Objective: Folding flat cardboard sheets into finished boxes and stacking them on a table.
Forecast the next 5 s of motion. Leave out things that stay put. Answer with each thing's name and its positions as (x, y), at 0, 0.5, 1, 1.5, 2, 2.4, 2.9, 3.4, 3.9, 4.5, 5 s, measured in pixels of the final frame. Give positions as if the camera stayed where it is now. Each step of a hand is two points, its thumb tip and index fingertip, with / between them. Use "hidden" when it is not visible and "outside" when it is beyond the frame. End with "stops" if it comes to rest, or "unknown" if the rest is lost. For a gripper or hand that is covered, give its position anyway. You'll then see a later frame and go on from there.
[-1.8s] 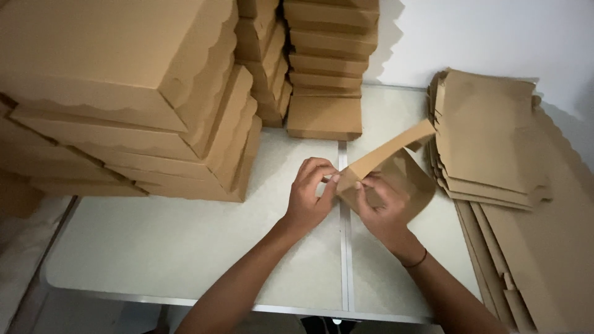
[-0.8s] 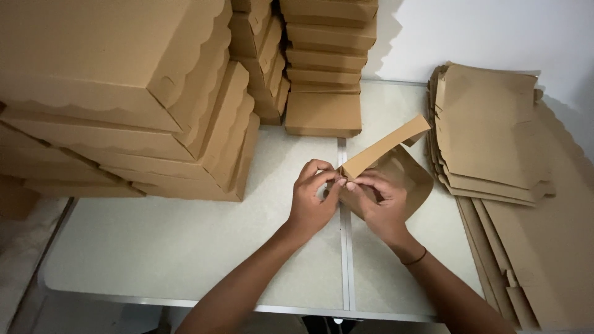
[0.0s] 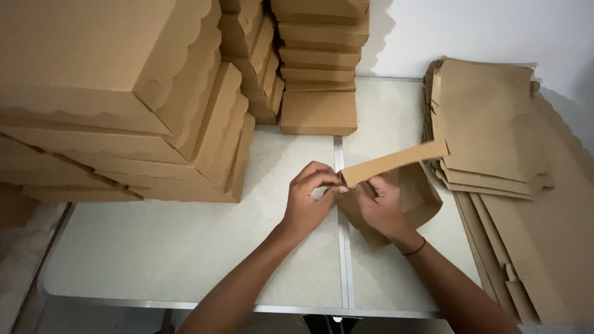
small brown cardboard box: (394, 188) (397, 188) (390, 185) (384, 178) (373, 162) (357, 163) (352, 162) (347, 156) (324, 157) (322, 155) (324, 161)
left hand: (346, 186)/(342, 182) (354, 190)/(350, 176) (335, 194)/(349, 187) (333, 199)/(349, 197) (349, 204)/(345, 204) (344, 189)/(338, 193) (341, 188)/(342, 192) (345, 192)/(349, 200) (329, 194)/(337, 178) (330, 183)/(304, 166) (333, 186)/(315, 163)
right hand: (357, 186)/(352, 185) (352, 186)/(349, 187) (351, 186)/(351, 180) (366, 175)/(364, 177) (377, 192)/(376, 179) (368, 194)/(370, 195) (364, 188)/(366, 197) (359, 182)/(359, 177) (348, 191)/(344, 188) (345, 192)/(351, 192) (350, 188)/(355, 191)

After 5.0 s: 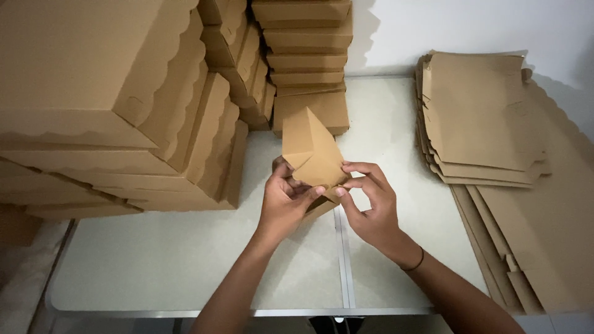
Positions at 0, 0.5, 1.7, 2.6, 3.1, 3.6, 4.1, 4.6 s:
small brown cardboard box: (312, 162) (307, 168) (305, 162) (303, 166) (302, 165) (297, 170) (303, 174) (362, 155)
left hand: (323, 186)/(304, 165) (325, 189)/(316, 175) (317, 195)/(321, 194) (323, 185)/(326, 185) (326, 185)/(326, 186) (329, 185)/(329, 186) (342, 205)/(346, 203) (339, 211)/(341, 215)
right hand: (339, 187)/(344, 189) (341, 185)/(341, 181) (360, 181)/(359, 179) (344, 182)/(352, 161) (337, 185)/(342, 171) (339, 181)/(343, 172) (372, 155)/(362, 169) (404, 136)/(393, 129)

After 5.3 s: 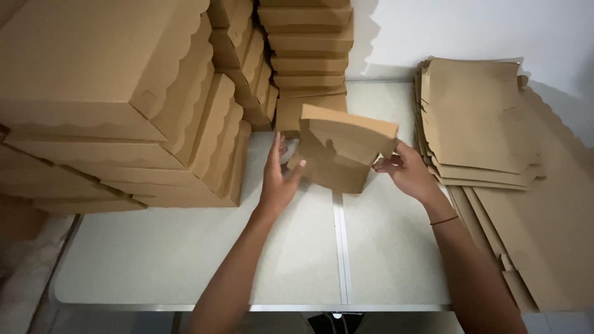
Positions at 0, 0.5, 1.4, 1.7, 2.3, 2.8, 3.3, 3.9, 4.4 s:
small brown cardboard box: (342, 148) (327, 162) (324, 163) (319, 162) (346, 158) (342, 160) (339, 160) (338, 159) (348, 156)
left hand: (303, 161)/(276, 132) (306, 175)/(284, 138) (304, 177)/(291, 138) (307, 173)/(289, 142) (325, 180)/(334, 175) (328, 182)/(338, 177) (327, 183)/(337, 181) (314, 177)/(308, 172) (309, 173)/(293, 155)
right hand: (384, 163)/(376, 148) (357, 207)/(361, 148) (356, 191)/(355, 163) (345, 205)/(349, 171) (340, 181)/(352, 152) (347, 183)/(353, 151) (352, 184)/(354, 152) (329, 193)/(336, 155) (346, 172)/(334, 158)

